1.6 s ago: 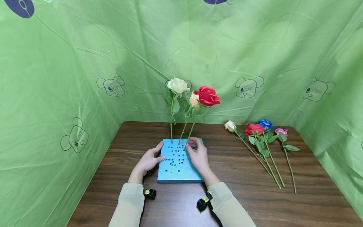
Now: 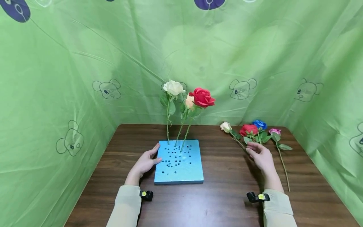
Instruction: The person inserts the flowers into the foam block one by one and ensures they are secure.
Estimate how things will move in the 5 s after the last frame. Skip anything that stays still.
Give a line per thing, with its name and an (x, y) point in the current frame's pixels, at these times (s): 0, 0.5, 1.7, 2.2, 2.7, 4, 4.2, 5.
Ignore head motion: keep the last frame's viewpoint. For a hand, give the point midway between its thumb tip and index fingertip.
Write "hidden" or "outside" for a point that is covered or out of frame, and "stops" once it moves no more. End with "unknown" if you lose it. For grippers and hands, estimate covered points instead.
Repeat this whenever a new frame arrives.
peach rose with green stem: (237, 140) (237, 139) (232, 142) (232, 142) (233, 142) (238, 132) (239, 126) (229, 121)
right hand: (248, 146) (247, 147) (240, 158) (239, 162) (240, 162) (241, 156) (240, 151) (218, 147)

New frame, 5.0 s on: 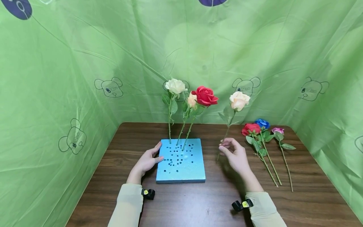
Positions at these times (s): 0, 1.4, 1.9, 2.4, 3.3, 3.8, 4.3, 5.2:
peach rose with green stem: (231, 120) (202, 130) (203, 136) (201, 138) (203, 147) (191, 140) (179, 126) (180, 130)
right hand: (221, 146) (185, 149) (186, 149) (183, 151) (180, 150) (178, 149) stops

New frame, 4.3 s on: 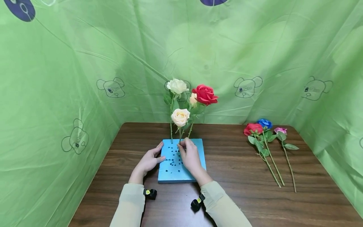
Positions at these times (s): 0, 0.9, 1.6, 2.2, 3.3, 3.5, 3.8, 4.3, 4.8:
peach rose with green stem: (180, 126) (181, 130) (185, 132) (184, 146) stops
right hand: (178, 146) (177, 149) (178, 148) (179, 147) (179, 149) (179, 150) (182, 152) (208, 156) (245, 153)

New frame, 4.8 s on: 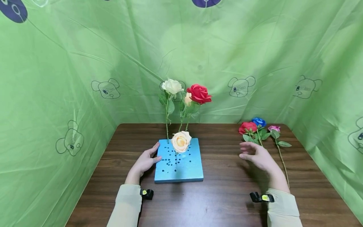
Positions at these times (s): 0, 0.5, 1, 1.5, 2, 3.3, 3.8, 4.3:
red rose with green stem: (252, 139) (252, 139) (252, 139) (253, 144) (251, 144) (231, 124) (226, 121) (216, 122)
right hand: (240, 151) (259, 154) (262, 156) (261, 159) (258, 161) (231, 147) (217, 145) (206, 146)

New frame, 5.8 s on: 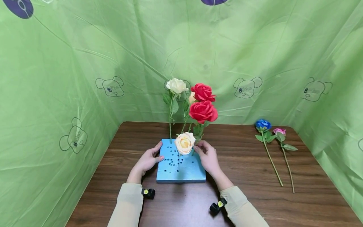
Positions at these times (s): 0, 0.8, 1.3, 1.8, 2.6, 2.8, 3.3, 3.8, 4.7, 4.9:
red rose with green stem: (200, 125) (199, 125) (197, 124) (198, 124) (199, 125) (202, 127) (216, 124) stops

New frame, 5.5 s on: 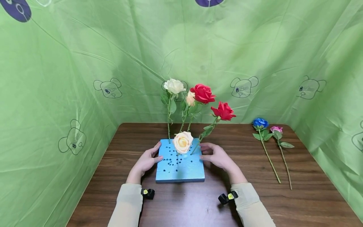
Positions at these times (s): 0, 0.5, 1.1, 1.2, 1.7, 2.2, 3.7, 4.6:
blue rose with green stem: (263, 143) (263, 143) (263, 143) (263, 143) (263, 143) (262, 143) (261, 144) (265, 115)
right hand: (200, 152) (233, 149) (260, 147) (264, 148) (269, 152) (268, 157) (265, 161) (257, 139)

